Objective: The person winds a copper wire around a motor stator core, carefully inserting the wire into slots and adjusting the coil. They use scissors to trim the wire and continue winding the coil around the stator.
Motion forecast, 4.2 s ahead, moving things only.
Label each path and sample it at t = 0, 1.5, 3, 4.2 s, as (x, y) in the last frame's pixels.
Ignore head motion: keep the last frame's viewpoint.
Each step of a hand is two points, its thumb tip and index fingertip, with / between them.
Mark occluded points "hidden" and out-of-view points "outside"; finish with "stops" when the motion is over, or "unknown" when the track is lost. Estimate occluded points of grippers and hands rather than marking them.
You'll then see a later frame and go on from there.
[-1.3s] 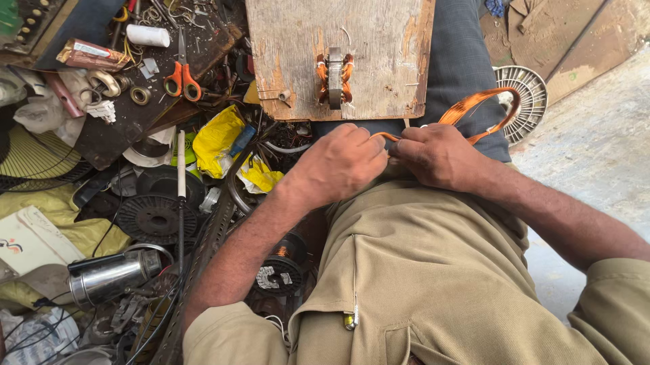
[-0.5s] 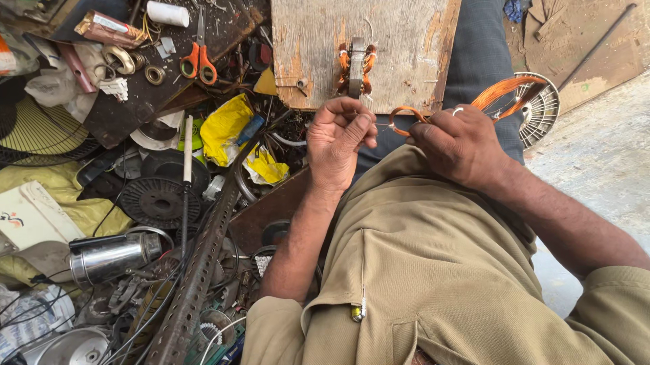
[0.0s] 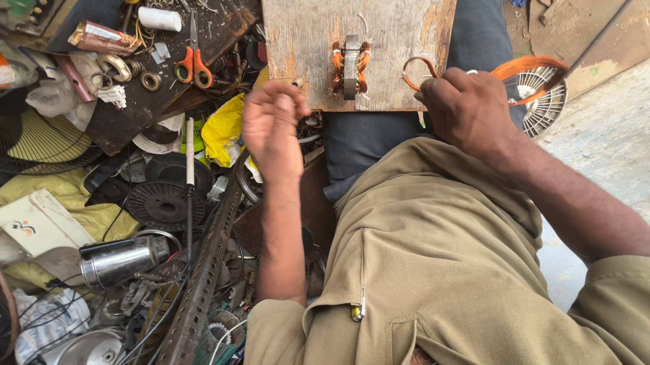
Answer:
copper wire coil bundle: (513, 81) (464, 27) (480, 30) (463, 25)
left hand: (290, 100)/(284, 86) (339, 66)/(340, 30) (364, 88)/(332, 31) (330, 78)/(309, 49)
right hand: (419, 97)/(428, 98) (374, 88)/(375, 77) (384, 80)/(382, 70) (391, 75)/(379, 72)

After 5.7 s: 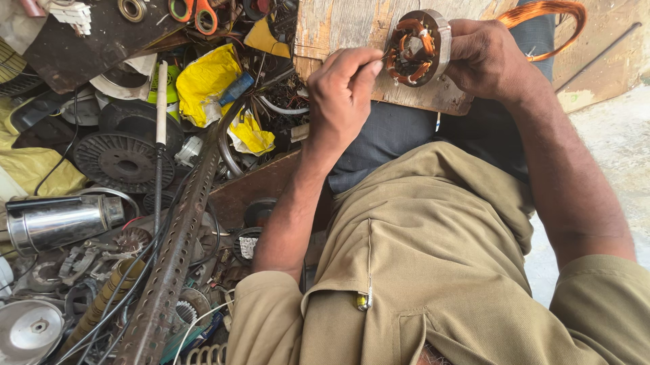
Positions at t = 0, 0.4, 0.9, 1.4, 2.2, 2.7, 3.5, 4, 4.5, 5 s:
motor stator with copper windings: (417, 49) (417, 50) (422, 52) (423, 51) (418, 55) (405, 71) (392, 68) (400, 68) (396, 67) (384, 64)
copper wire coil bundle: (538, 26) (540, 27) (540, 28) (539, 29) (531, 27) (520, 40) (522, 61) (521, 71) (504, 83) (493, 82)
left hand: (377, 61)/(378, 56) (359, 69)/(354, 46) (402, 56)/(399, 39) (402, 66)/(394, 19) (398, 62)/(393, 34) (377, 84)/(397, 70) (380, 70)/(390, 46) (382, 75)/(399, 62) (379, 63)/(393, 51) (374, 66)/(387, 54)
right hand: (437, 69)/(423, 57) (440, 69)/(425, 58) (446, 73)/(422, 58) (433, 71)/(429, 57) (438, 75)/(422, 67) (433, 97)/(431, 92) (422, 88)/(421, 84) (416, 89)/(425, 83) (412, 90)/(415, 83) (404, 90)/(406, 79)

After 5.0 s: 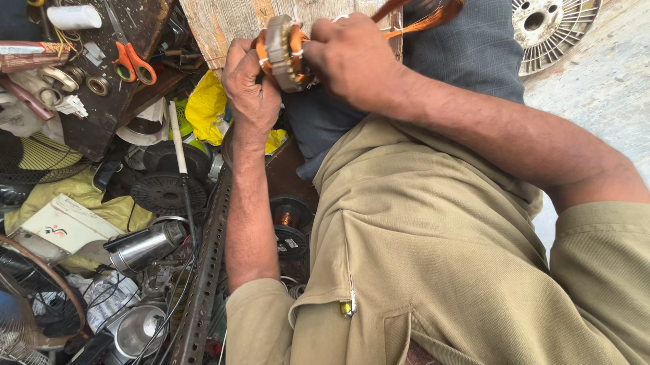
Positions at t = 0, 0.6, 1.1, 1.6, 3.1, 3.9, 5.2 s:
copper wire coil bundle: (416, 14) (409, 23) (415, 17) (404, 22) (405, 33) (398, 31) hidden
left hand: (274, 60)/(277, 44) (279, 52)/(283, 37) (284, 55)/(283, 38) (280, 59)/(286, 42) (289, 51)/(285, 46) (276, 50)/(278, 39) (312, 83)/(281, 65)
right hand: (320, 68)/(316, 56) (318, 57)/(321, 49) (325, 62)/(326, 52) (310, 61)/(314, 48) (303, 60)/(310, 45) (306, 49)/(315, 36) unknown

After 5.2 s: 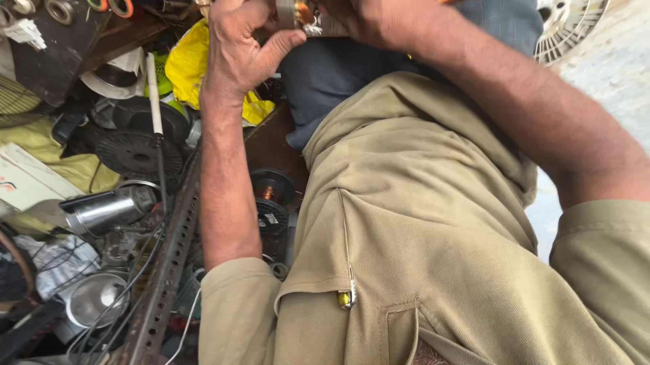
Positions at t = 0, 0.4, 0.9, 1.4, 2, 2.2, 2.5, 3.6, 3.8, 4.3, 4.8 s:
motor stator with copper windings: (290, 12) (282, 5) outside outside outside outside outside (280, 4) outside outside outside
copper wire coil bundle: hidden (441, 1) outside outside outside outside outside outside outside outside outside
left hand: (309, 45)/(274, 22) (313, 54)/(293, 18) (303, 50)/(283, 8) (304, 58)/(291, 24) (301, 57)/(289, 26) (300, 56)/(290, 23) (305, 59)/(293, 26) (311, 66)/(296, 28) (310, 64)/(294, 34) (309, 58)/(291, 28) (311, 56)/(293, 30)

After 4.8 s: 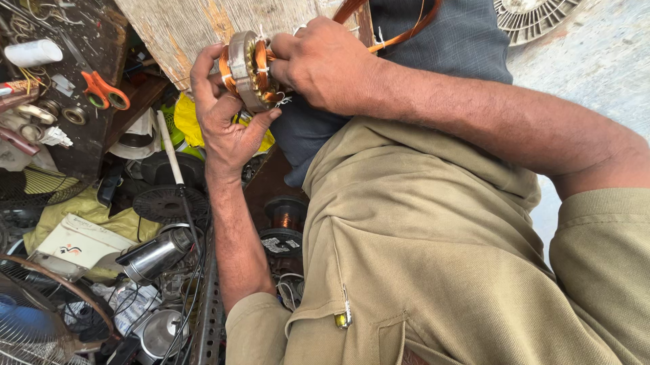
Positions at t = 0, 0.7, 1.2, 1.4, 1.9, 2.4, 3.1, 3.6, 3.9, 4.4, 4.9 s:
motor stator with copper windings: (248, 72) (248, 71) (253, 74) (255, 69) (251, 79) (251, 78) (256, 88) (252, 82) stops
copper wire coil bundle: (390, 22) (396, 22) (397, 16) (401, 17) (394, 13) (394, 11) (395, 25) (366, 21) (359, 23) (352, 13) (348, 15)
left hand: (286, 116)/(268, 96) (283, 112)/(257, 83) (285, 110)/(259, 83) (289, 111)/(264, 84) (287, 112)/(258, 90) (284, 111)/(256, 83) (285, 120)/(257, 99) (272, 124)/(240, 106) stops
right hand: (291, 80)/(285, 70) (303, 86)/(278, 71) (301, 88)/(277, 74) (304, 88)/(275, 73) (301, 91)/(280, 77) (304, 90)/(278, 78) (293, 109)/(276, 89) (290, 97)/(284, 88) (289, 100)/(275, 86) (286, 95)/(275, 82) (284, 96)/(275, 85)

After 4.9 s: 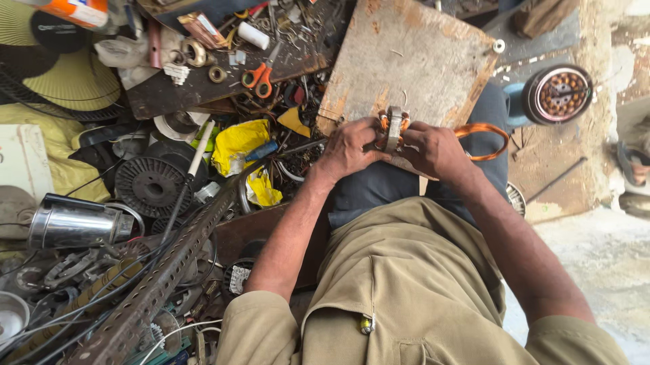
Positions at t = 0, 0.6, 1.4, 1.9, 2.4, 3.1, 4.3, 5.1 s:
motor stator with copper windings: (393, 130) (385, 126) (389, 125) (389, 124) (382, 126) (380, 125) (389, 123) (400, 110)
copper wire coil bundle: (479, 142) (469, 142) (468, 142) (468, 141) stops
left hand: (388, 159)/(381, 138) (351, 170)/(339, 138) (294, 151)/(288, 147) (290, 125)/(282, 121) (307, 143)/(300, 135) (294, 121)/(289, 108) (317, 178)/(310, 167) (328, 200)/(317, 191)
right hand: (401, 152)/(402, 143) (391, 150)/(395, 141) (393, 153)/(393, 141) (394, 150)/(394, 139) (391, 150)/(388, 139) (390, 148)/(390, 140) (405, 140)/(399, 132) (407, 139)/(404, 130)

